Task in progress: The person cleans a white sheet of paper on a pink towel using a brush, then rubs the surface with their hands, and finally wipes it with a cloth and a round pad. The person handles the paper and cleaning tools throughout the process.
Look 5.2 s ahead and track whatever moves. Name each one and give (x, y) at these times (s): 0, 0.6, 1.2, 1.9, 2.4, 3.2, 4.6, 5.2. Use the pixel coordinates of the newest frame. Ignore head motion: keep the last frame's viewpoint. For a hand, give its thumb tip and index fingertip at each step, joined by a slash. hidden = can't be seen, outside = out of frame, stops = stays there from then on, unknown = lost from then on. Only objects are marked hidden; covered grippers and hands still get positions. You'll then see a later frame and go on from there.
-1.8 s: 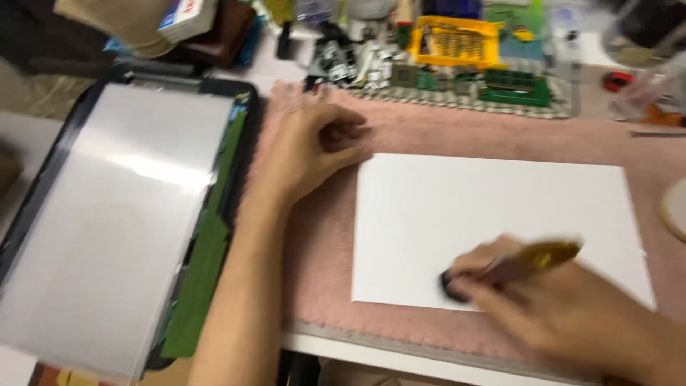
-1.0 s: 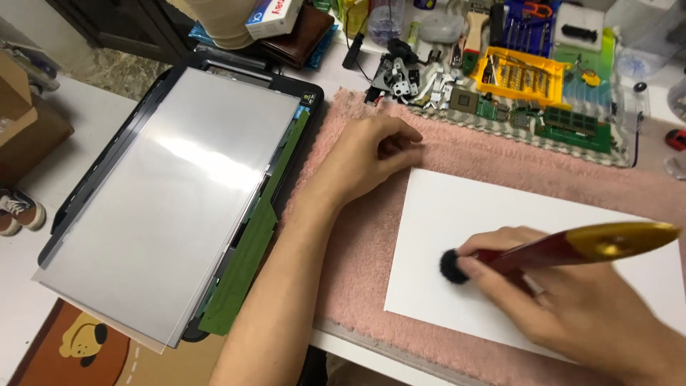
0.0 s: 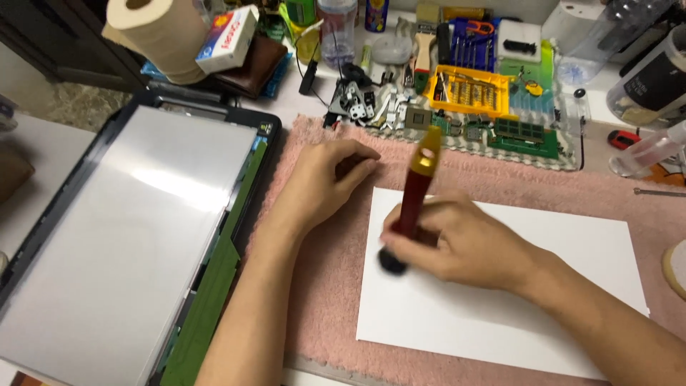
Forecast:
red and gold handled brush with black bristles: (412, 206) (426, 171) (448, 177) (443, 192) (451, 200) (446, 238) (458, 279) (481, 292)
left hand: (377, 164)/(380, 163) (386, 178)/(389, 160) (396, 196)/(400, 171) (400, 192)/(411, 172) (406, 193)/(419, 172) (401, 194)/(411, 177) (409, 195)/(412, 182) (407, 196)/(410, 182)
right hand: (385, 244)/(383, 254) (391, 187)/(418, 212) (428, 187)/(449, 225) (424, 202)/(446, 236) (434, 209)/(454, 245) (425, 248)/(429, 259) (431, 305)/(427, 314) (450, 316)/(446, 324)

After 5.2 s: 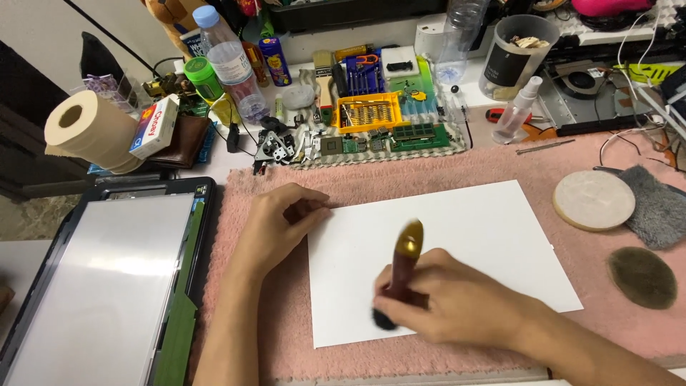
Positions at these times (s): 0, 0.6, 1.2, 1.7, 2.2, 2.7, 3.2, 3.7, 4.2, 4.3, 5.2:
red and gold handled brush with black bristles: (399, 276) (406, 251) (419, 258) (401, 237) (412, 197) (440, 207) (460, 235) (484, 243) (516, 290) (511, 271) (475, 186)
right hand: (375, 304)/(381, 313) (388, 281)/(392, 290) (405, 290)/(411, 302) (377, 264)/(382, 270) (379, 220)/(378, 226) (408, 223)/(404, 213) (427, 245)/(422, 228) (442, 269)/(444, 271) (457, 327)/(477, 339) (481, 291)/(496, 308) (453, 213)/(451, 215)

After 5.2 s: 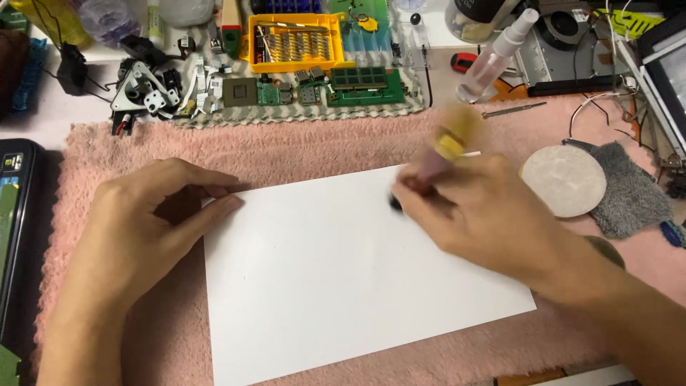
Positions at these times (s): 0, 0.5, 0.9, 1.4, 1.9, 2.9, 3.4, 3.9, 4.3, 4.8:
red and gold handled brush with black bristles: (431, 163) (438, 136) (465, 161) (478, 204) (529, 282) (536, 271) (505, 190) (524, 160) (531, 177) (573, 258)
left hand: (236, 204)/(239, 186) (235, 206)/(237, 189) (235, 206)/(239, 190) (234, 204)/(237, 180) (232, 200)/(226, 181) (225, 201)/(223, 182) (228, 209)/(227, 183) (230, 209)/(236, 187) (226, 210)/(229, 194) (226, 206)/(227, 185)
right hand: (400, 200)/(397, 199) (402, 173)/(400, 180) (418, 179)/(411, 180) (432, 218)/(414, 205) (463, 270)/(473, 283) (469, 295)/(474, 309) (445, 207)/(432, 208) (469, 174)/(453, 160) (482, 216)/(478, 230) (507, 292)/(502, 309)

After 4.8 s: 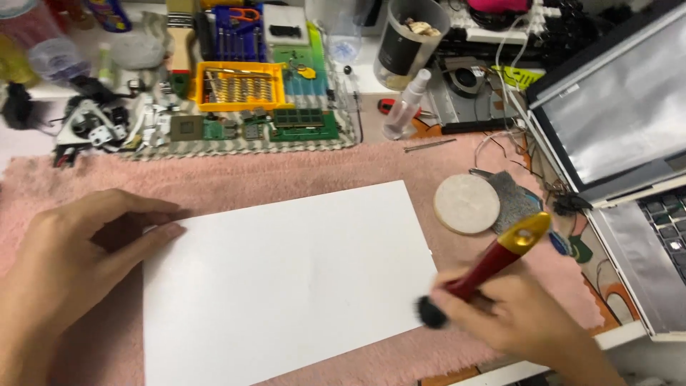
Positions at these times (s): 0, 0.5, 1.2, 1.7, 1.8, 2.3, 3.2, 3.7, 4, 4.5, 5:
red and gold handled brush with black bristles: (485, 269) (451, 255) (196, 298) (246, 369) (223, 282) (282, 320) (346, 281) (322, 274) (317, 182) (345, 205) (378, 236)
left hand: (178, 233)/(179, 213) (151, 210)/(156, 205) (145, 196)/(152, 198) (152, 195)/(156, 194) (147, 200)/(149, 199) (163, 213)/(155, 203) (166, 227)/(151, 210) (163, 226)/(155, 207) (161, 228)/(153, 206) (164, 233)/(155, 206) (163, 235)/(156, 207)
right hand: (435, 302)/(433, 320) (427, 262)/(415, 232) (161, 337)/(153, 328) (235, 370)/(229, 378) (190, 314)/(179, 312) (239, 339)/(239, 344) (318, 305)/(330, 299) (278, 299)/(298, 299) (285, 224)/(289, 222) (313, 234)/(308, 228) (346, 252)/(351, 251)

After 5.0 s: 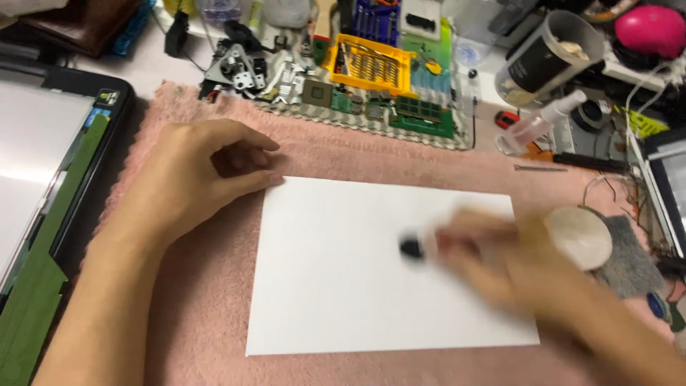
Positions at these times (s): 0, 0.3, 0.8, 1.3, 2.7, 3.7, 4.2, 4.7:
red and gold handled brush with black bristles: (482, 240) (500, 306) (508, 278) (525, 200) (577, 278) (516, 189) (301, 122) (581, 166)
left hand: (279, 183)/(277, 154) (282, 180)/(281, 154) (280, 181)/(276, 152) (274, 179)/(272, 147) (256, 175)/(254, 147) (268, 239)/(257, 228) (273, 242)/(252, 237) (273, 244)/(262, 230)
right hand: (446, 247)/(443, 248) (454, 295)/(470, 312) (475, 284)/(464, 277) (480, 233)/(476, 237) (541, 278)/(526, 273) (460, 209)/(451, 204) (271, 156)/(284, 190) (531, 185)/(543, 213)

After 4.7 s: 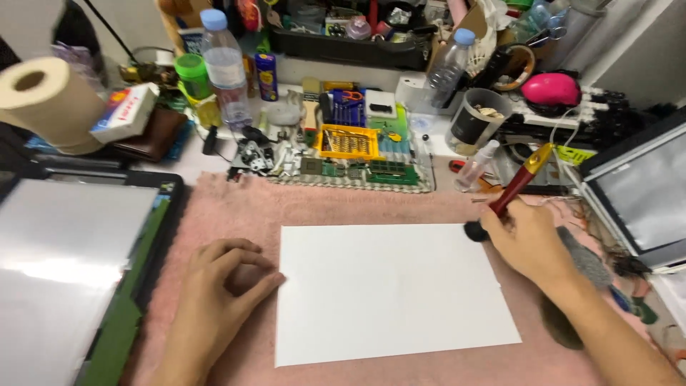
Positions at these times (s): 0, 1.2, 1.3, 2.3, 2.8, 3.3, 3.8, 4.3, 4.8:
red and gold handled brush with black bristles: (509, 193) (380, 217) (326, 219) (279, 238) (531, 236) (291, 252) (486, 236) (399, 255) (331, 283)
left hand: (280, 280)/(271, 271) (277, 278)/(267, 228) (268, 275)/(265, 226) (255, 272)/(268, 224) (260, 271)/(265, 229) (256, 271)/(266, 237) (257, 269)/(269, 229) (265, 269)/(271, 230) (278, 279)/(274, 231)
right hand: (479, 213)/(494, 234) (361, 230)/(360, 250) (314, 236)/(314, 259) (280, 255)/(280, 265) (491, 252)/(491, 258) (289, 273)/(287, 287) (450, 252)/(459, 277) (377, 275)/(370, 281) (311, 300)/(308, 316)

